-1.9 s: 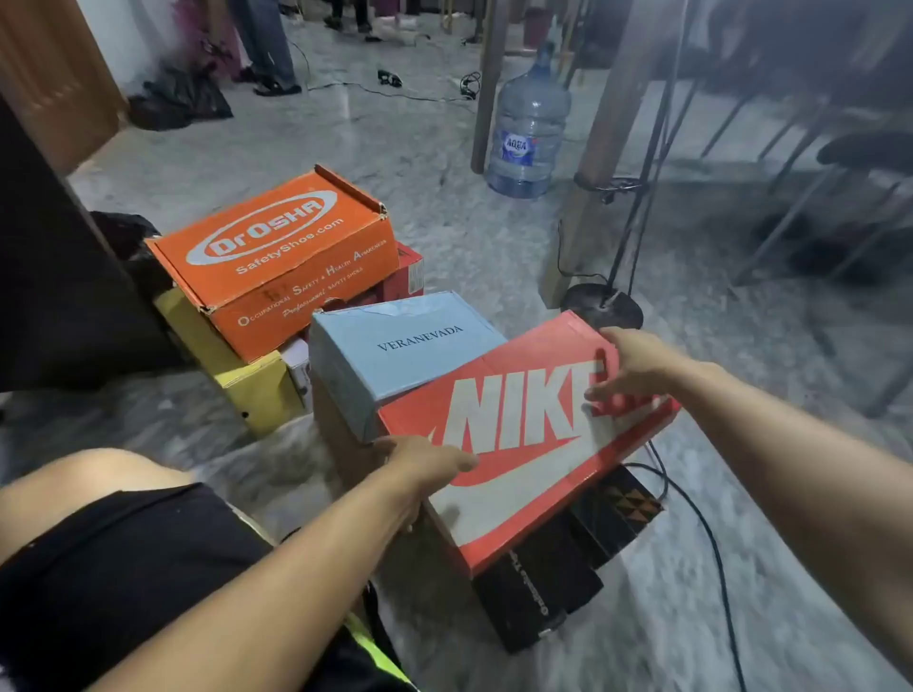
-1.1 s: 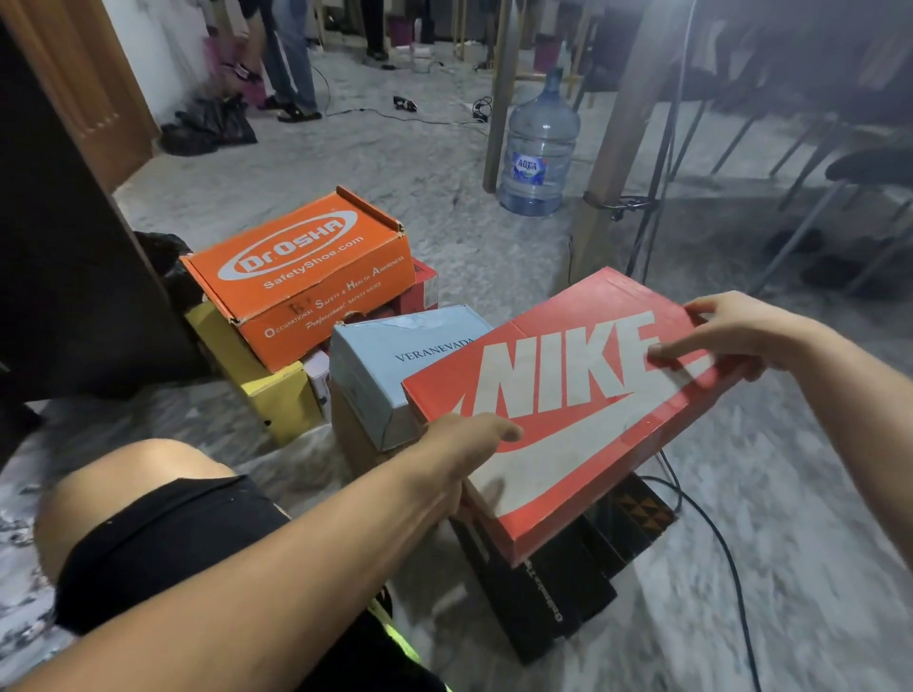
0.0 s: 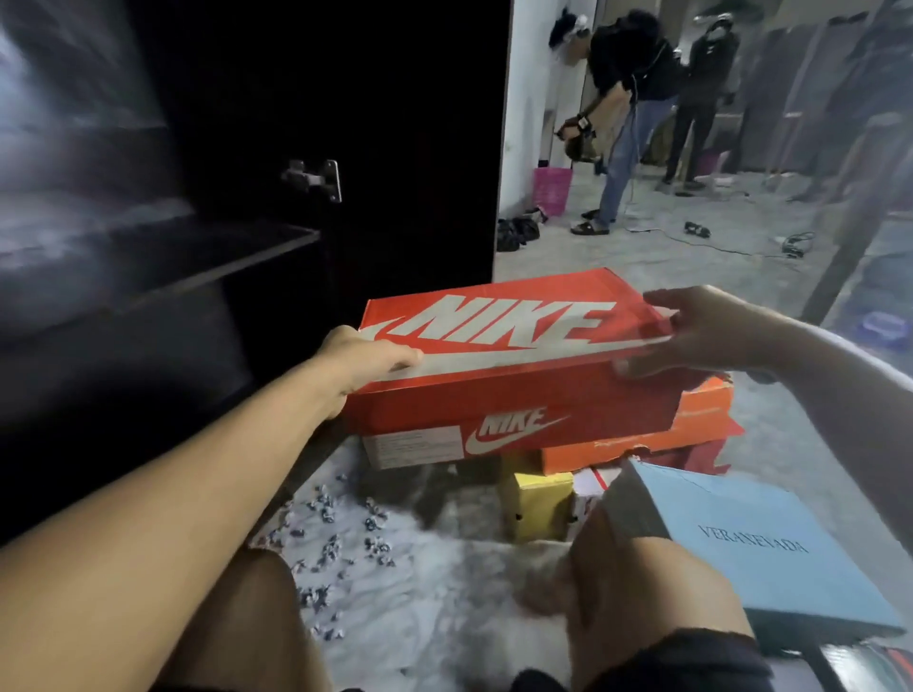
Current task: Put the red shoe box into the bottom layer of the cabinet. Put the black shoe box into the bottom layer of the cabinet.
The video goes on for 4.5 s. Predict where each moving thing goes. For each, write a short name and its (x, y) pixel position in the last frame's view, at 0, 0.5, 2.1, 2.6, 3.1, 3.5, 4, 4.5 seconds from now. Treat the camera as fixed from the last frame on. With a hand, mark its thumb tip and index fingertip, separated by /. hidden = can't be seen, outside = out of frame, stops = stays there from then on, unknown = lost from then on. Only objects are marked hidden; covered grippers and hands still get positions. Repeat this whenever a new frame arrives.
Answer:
red Nike shoe box: (516, 364) (354, 400) hidden (236, 395) stops
black Foamies shoe box: (870, 668) (870, 668) (870, 668) (870, 668) (870, 668) (870, 668) (870, 668) outside
left hand: (422, 353)/(405, 355) (311, 433)/(291, 398) unknown
right hand: (616, 374)/(632, 330) (436, 411)/(443, 369) unknown

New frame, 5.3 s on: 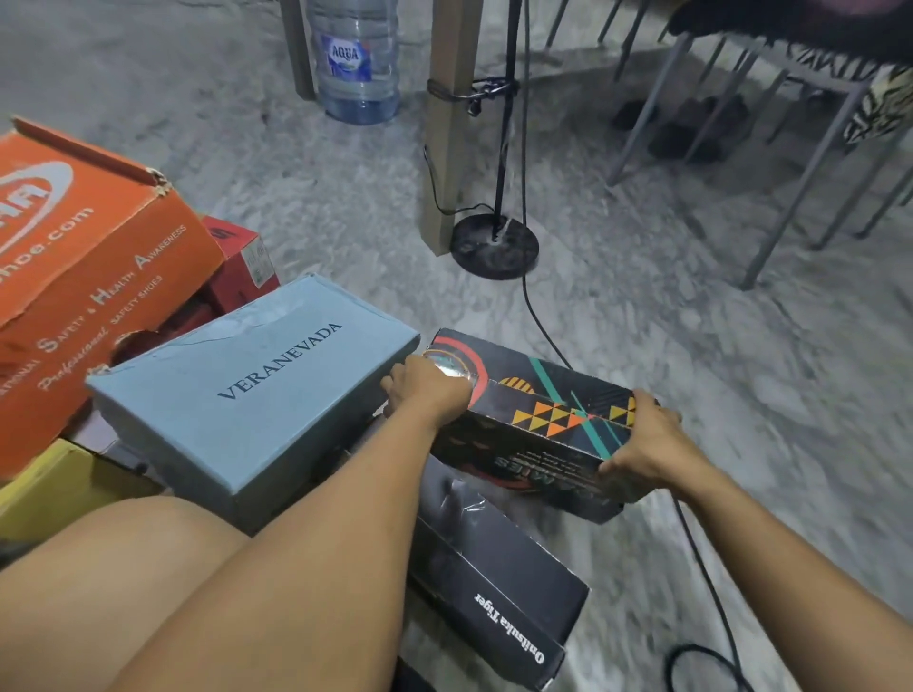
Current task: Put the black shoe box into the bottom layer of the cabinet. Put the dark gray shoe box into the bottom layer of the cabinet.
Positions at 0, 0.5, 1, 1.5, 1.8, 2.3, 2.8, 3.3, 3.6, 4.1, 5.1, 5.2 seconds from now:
black Foamies shoe box: (531, 425) (560, 273) (27, 7) hidden hidden hidden hidden hidden hidden hidden hidden hidden
left hand: (451, 386)/(423, 371) (419, 237)/(357, 179) outside unknown
right hand: (593, 478)/(622, 410) (655, 248)/(757, 154) outside outside outside outside unknown

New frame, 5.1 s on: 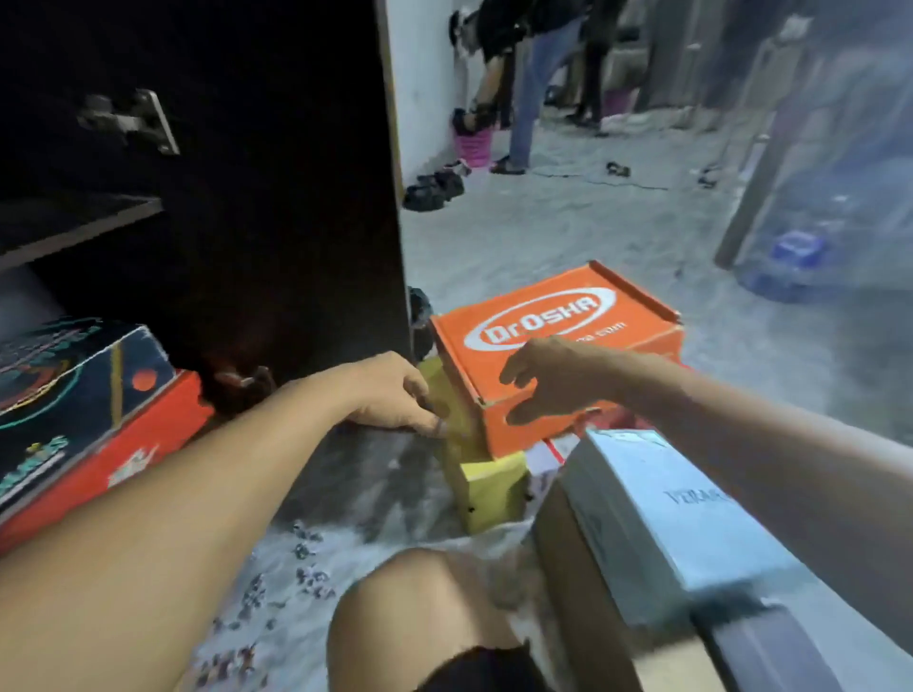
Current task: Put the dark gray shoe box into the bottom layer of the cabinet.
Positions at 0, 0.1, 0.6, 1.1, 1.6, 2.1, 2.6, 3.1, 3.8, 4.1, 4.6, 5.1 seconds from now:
dark gray Onitsuka Tiger shoe box: (770, 653) (770, 653) (770, 653) outside outside outside outside (673, 271) (232, 385) (121, 368) (6, 363) outside
left hand: (455, 431)/(431, 408) (536, 451)/(514, 418) (836, 655)/(815, 601) outside/(803, 635) outside/(800, 677) outside outside/(833, 306) (550, 324)/(491, 241) (140, 438)/(85, 384) (48, 414)/outside outside outside
right hand: (510, 424)/(502, 386) (584, 447)/(575, 405) outside outside outside outside outside (840, 304)/(863, 208) (360, 370)/(356, 303) (253, 349)/(237, 295) (147, 340)/(124, 294) (80, 317)/(70, 291)

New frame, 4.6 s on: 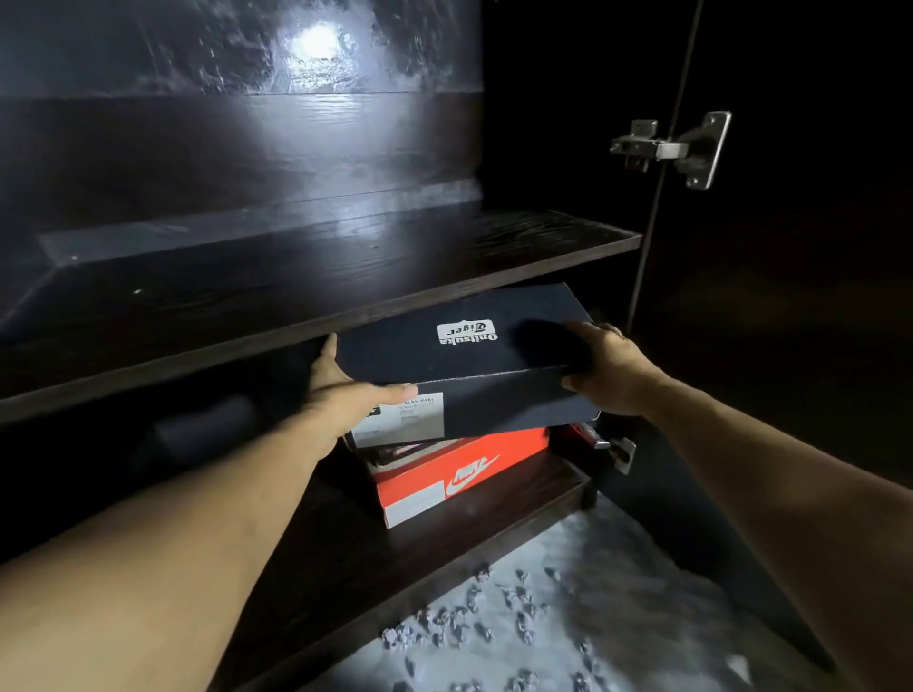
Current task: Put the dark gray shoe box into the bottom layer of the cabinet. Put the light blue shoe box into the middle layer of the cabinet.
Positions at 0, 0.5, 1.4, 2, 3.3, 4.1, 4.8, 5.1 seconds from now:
dark gray Onitsuka Tiger shoe box: (468, 364) (444, 343) (481, 331) stops
light blue Veranevada shoe box: hidden hidden hidden hidden hidden outside (563, 193) (516, 182)
left hand: (417, 392)/(349, 336) (377, 383)/(351, 321) (540, 448)/(516, 420) unknown
right hand: (566, 383)/(563, 324) (514, 330)/(517, 303) (668, 420)/(667, 366) unknown

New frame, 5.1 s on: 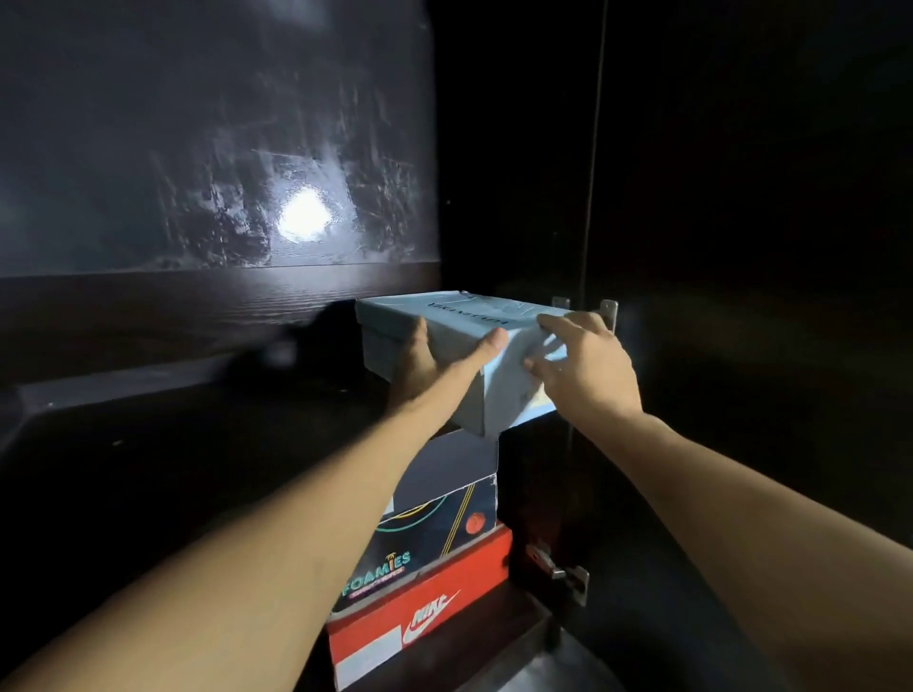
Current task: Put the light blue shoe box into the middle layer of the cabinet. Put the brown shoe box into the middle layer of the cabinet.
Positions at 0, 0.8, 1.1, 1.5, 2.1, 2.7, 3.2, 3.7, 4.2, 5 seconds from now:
light blue Veranevada shoe box: (464, 354) (491, 357) stops
left hand: (501, 330)/(423, 313) (480, 379)/(441, 362) (752, 569)/(689, 537) unknown
right hand: (527, 357)/(539, 314) (595, 394)/(592, 343) (837, 554)/(823, 507) outside unknown

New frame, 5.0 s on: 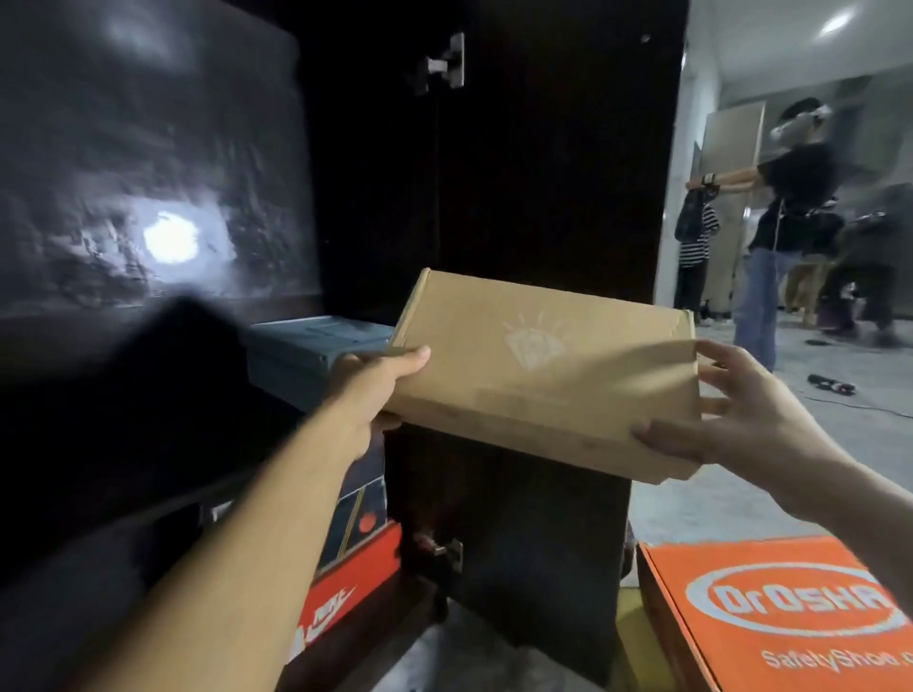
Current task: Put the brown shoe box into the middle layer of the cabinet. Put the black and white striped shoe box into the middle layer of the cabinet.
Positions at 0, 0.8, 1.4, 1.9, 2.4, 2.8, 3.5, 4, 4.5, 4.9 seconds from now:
brown cardboard shoe box: (542, 371) (363, 304) (333, 307) (329, 309) (329, 309) hidden hidden hidden hidden hidden
left hand: (438, 344)/(400, 354) (326, 261)/(299, 271) (300, 260)/(277, 278) (385, 286)/(379, 289) (750, 648)/(710, 619) outside outside outside outside (898, 630)/(847, 579)
right hand: (635, 436)/(674, 341) (374, 296)/(408, 277) (372, 306)/(368, 287) (477, 359)/(488, 347) (840, 686)/(838, 682) outside outside outside outside outside

